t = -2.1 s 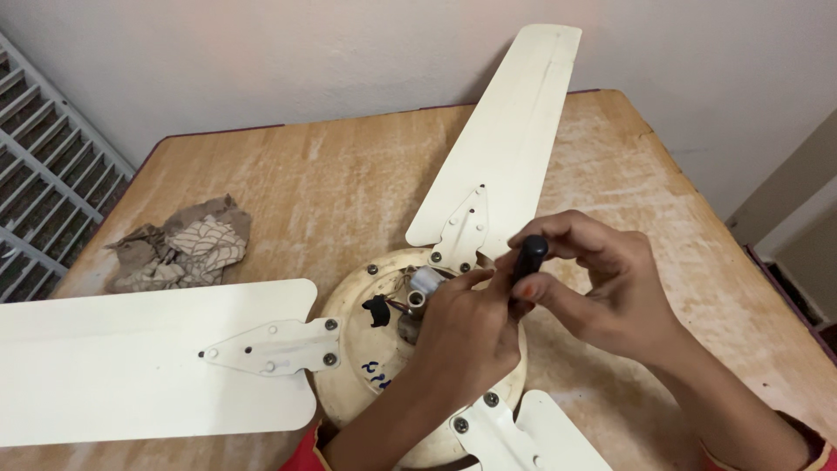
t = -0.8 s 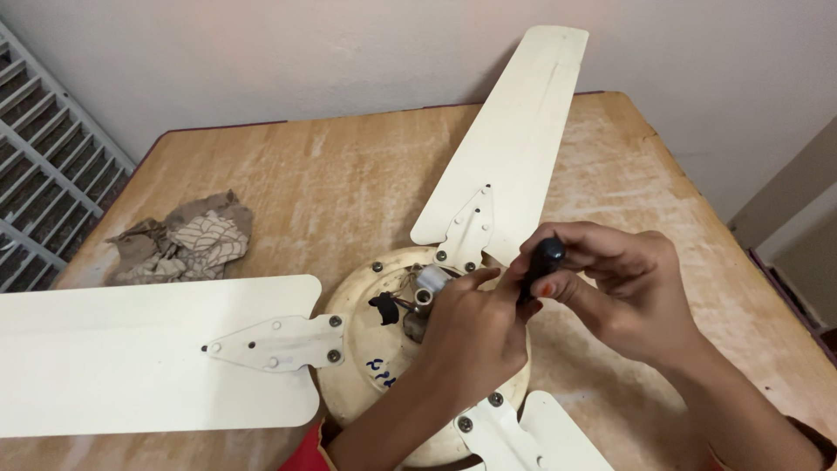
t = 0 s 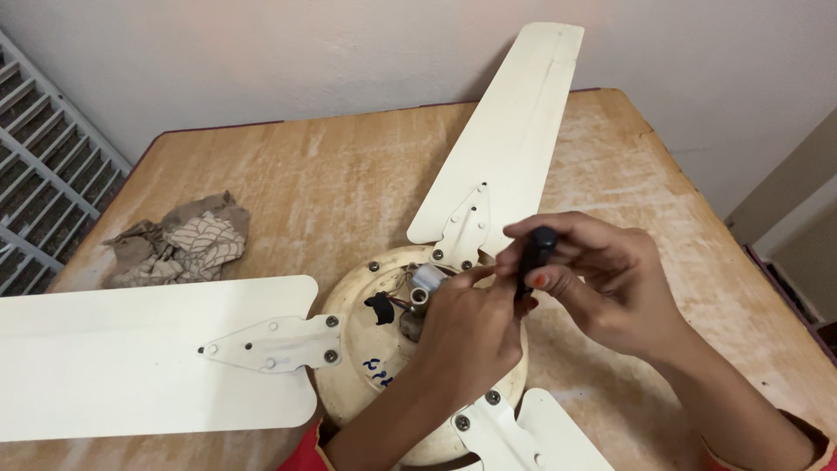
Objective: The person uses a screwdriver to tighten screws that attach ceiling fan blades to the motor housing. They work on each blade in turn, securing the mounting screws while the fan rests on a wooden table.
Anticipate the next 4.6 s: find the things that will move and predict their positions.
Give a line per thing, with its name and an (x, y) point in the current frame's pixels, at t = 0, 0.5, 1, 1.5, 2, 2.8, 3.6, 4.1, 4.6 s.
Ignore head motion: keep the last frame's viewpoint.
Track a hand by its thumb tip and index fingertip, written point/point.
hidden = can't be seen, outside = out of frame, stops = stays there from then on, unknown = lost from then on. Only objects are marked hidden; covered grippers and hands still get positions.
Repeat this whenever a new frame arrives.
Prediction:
black-handled screwdriver: (528, 272) (527, 279) (526, 275) (558, 264) (540, 327) (534, 326) (530, 331) (524, 332) (535, 342)
left hand: (516, 308)/(524, 289) (512, 310)/(528, 271) (517, 309)/(522, 283) (548, 307)/(540, 267) (530, 361)/(528, 340) (503, 361)/(511, 340) (510, 377)/(510, 364) (521, 377)/(513, 353) (515, 388)/(501, 375)
right hand: (531, 276)/(513, 236) (523, 289)/(531, 238) (521, 284)/(531, 242) (567, 247)/(561, 213) (554, 310)/(546, 280) (548, 318)/(547, 288) (542, 325)/(532, 291) (526, 344)/(527, 303) (513, 348)/(557, 322)

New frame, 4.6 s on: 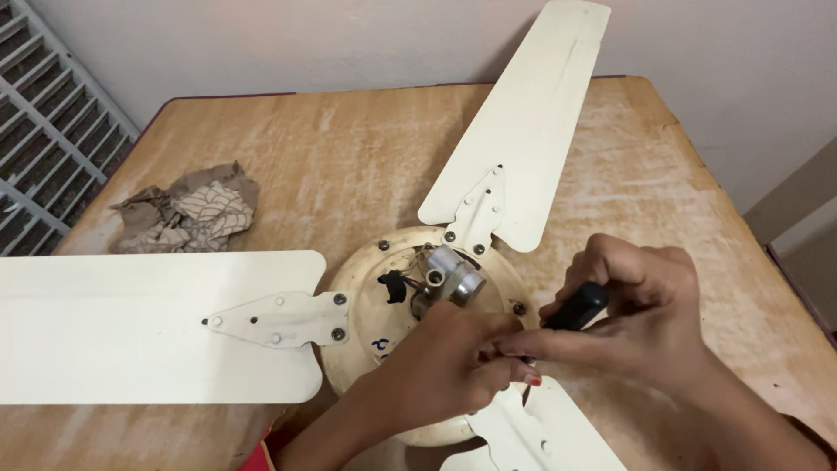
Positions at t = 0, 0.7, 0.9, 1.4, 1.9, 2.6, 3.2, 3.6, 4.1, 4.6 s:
black-handled screwdriver: (552, 330) (541, 316) (548, 323) (546, 331) (536, 334) (531, 336) (528, 338) (531, 315) (527, 312) (521, 321)
left hand: (528, 375)/(513, 362) (536, 359)/(527, 352) (529, 355)/(526, 348) (519, 355)/(542, 348) (503, 350)/(526, 359) (507, 365)/(523, 379) (528, 366)/(531, 343) (519, 336)/(535, 341) (531, 338)/(530, 317) (522, 335)/(534, 320)
right hand: (529, 335)/(578, 311) (555, 298)/(546, 263) (538, 285)/(554, 267) (542, 309)/(550, 291) (587, 298)/(564, 335) (511, 257)/(535, 345) (561, 198)/(572, 278) (548, 299)/(551, 272) (543, 288)/(532, 293) (519, 324)/(519, 299)

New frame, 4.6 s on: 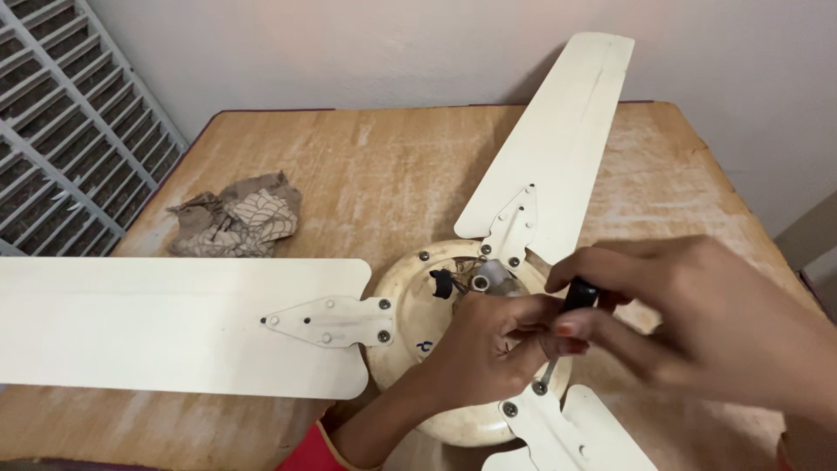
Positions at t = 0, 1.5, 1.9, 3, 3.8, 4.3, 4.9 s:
black-handled screwdriver: (566, 327) (575, 330) (568, 324) (580, 343) (578, 333) (581, 342) (584, 333)
left hand: (567, 340)/(579, 327) (580, 353)/(586, 346) (577, 360)/(567, 332) (592, 377)/(584, 331) (577, 352)/(587, 338) (576, 368)/(581, 342) (584, 360)/(589, 329)
right hand: (565, 329)/(564, 306) (611, 337)/(576, 322) (563, 330)/(588, 316) (623, 340)/(600, 322) (605, 332)/(579, 309) (601, 342)/(599, 335) (577, 303)/(614, 322)

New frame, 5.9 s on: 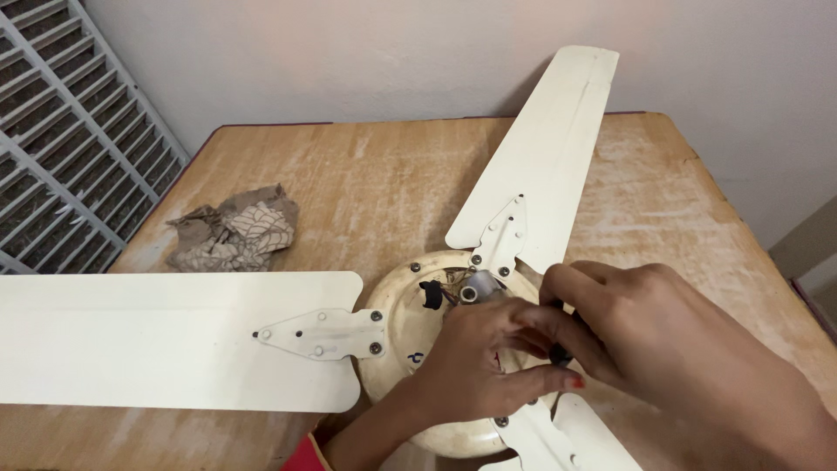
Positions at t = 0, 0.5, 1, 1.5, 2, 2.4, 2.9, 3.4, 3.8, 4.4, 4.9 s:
left hand: (573, 385)/(567, 338) (548, 359)/(564, 345) (558, 362)/(564, 348) (561, 370)/(565, 350) (576, 381)/(557, 359) (565, 371)/(570, 360) (565, 383)/(566, 348) (554, 376)/(555, 351) (545, 371)/(569, 359) (540, 366)/(551, 356) (564, 380)/(555, 349)
right hand: (548, 346)/(568, 327) (532, 326)/(561, 314) (574, 363)/(579, 354) (559, 349)/(588, 356) (547, 336)/(559, 320) (573, 368)/(561, 338) (582, 347)/(584, 342) (566, 353)/(586, 352) (583, 369)/(560, 348) (579, 358)/(571, 347) (559, 341)/(578, 346)

